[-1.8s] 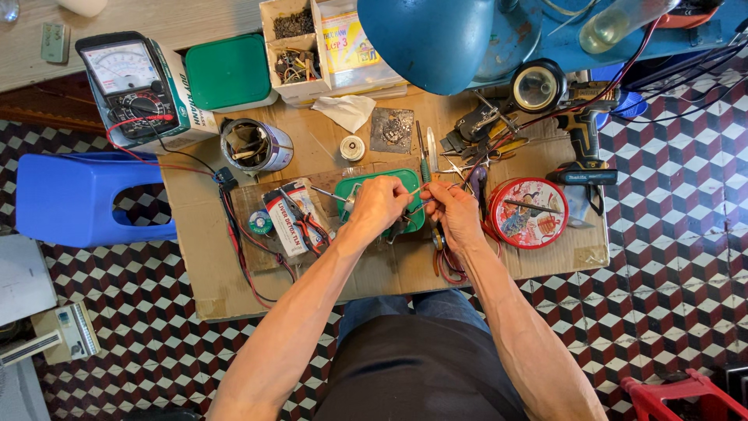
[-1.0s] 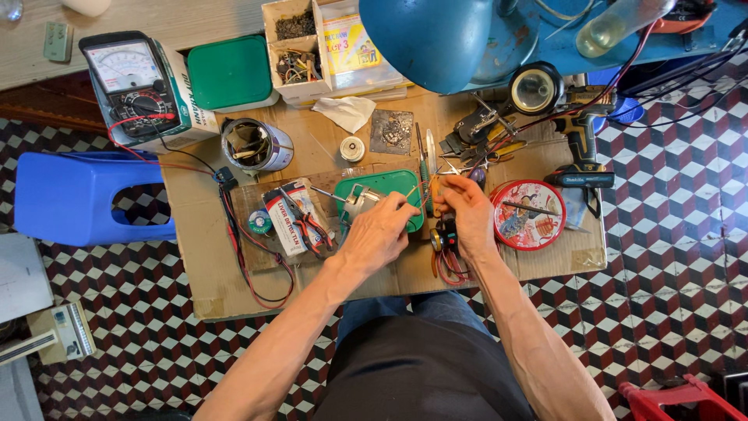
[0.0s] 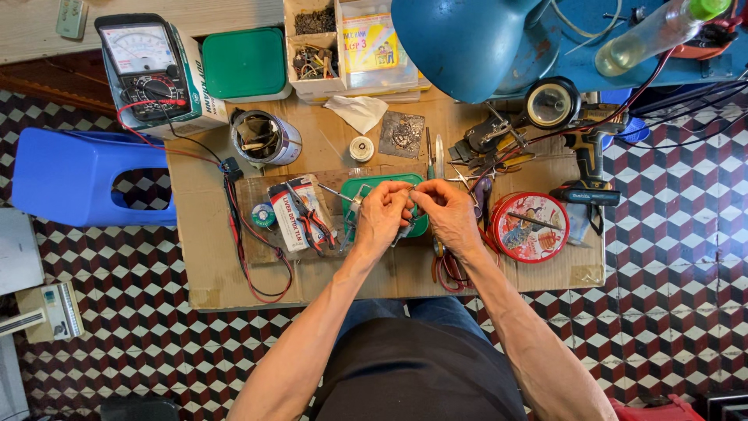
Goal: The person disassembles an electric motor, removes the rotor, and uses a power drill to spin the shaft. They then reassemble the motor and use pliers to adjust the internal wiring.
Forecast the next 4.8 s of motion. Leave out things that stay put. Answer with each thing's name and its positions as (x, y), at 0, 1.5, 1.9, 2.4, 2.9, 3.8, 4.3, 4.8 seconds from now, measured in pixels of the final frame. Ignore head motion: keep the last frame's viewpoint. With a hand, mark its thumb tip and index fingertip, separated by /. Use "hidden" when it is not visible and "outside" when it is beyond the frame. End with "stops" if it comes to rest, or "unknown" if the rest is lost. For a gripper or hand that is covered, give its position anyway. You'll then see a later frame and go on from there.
thin yellow-sleeved motor wires: (413, 192) (416, 195) (419, 195) (418, 197) (421, 198) (421, 197) (419, 199) (415, 207)
left hand: (403, 191)/(407, 188) (410, 194)/(410, 193) (412, 194)/(411, 194) stops
right hand: (415, 195)/(416, 195) (422, 190)/(424, 193) (431, 186)/(431, 185) (430, 201)/(420, 193) (428, 198)/(427, 183) (432, 190)/(431, 194) (437, 203)/(426, 195) (424, 213)/(422, 213)

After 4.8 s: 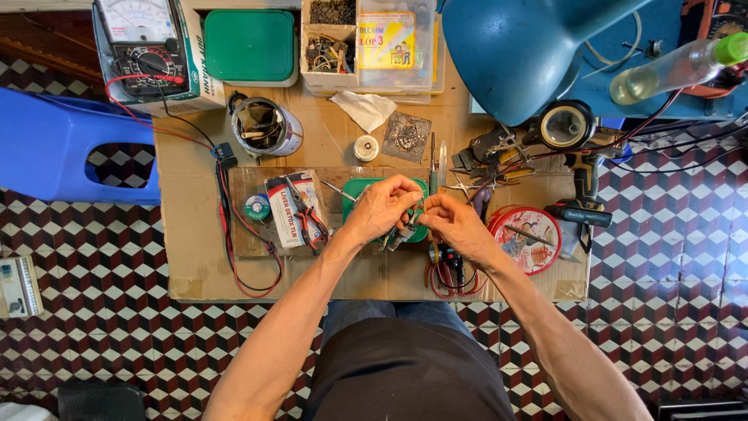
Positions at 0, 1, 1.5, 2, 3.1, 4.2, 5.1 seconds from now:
thin yellow-sleeved motor wires: (418, 206) (428, 197) stops
right hand: (427, 213)/(424, 212) (433, 204)/(429, 198) (433, 202)/(429, 197) (432, 203)/(430, 200) (431, 205)/(428, 199) (434, 200)/(427, 197) (440, 199)/(432, 196)

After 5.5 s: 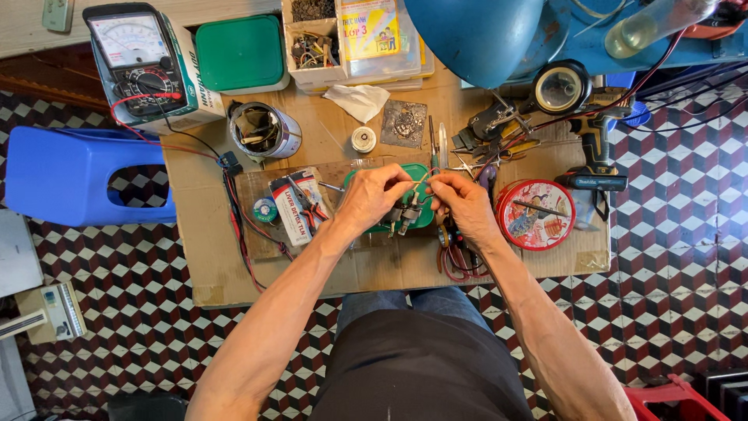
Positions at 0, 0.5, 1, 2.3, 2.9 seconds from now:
left hand: (409, 184)/(406, 181) (357, 208)/(359, 205) (382, 239)/(385, 229) (385, 231)/(385, 230) (377, 227)/(378, 224)
right hand: (438, 183)/(429, 179) (410, 235)/(404, 235) (401, 232)/(394, 233) (396, 231)/(394, 232) (399, 235)/(400, 229)

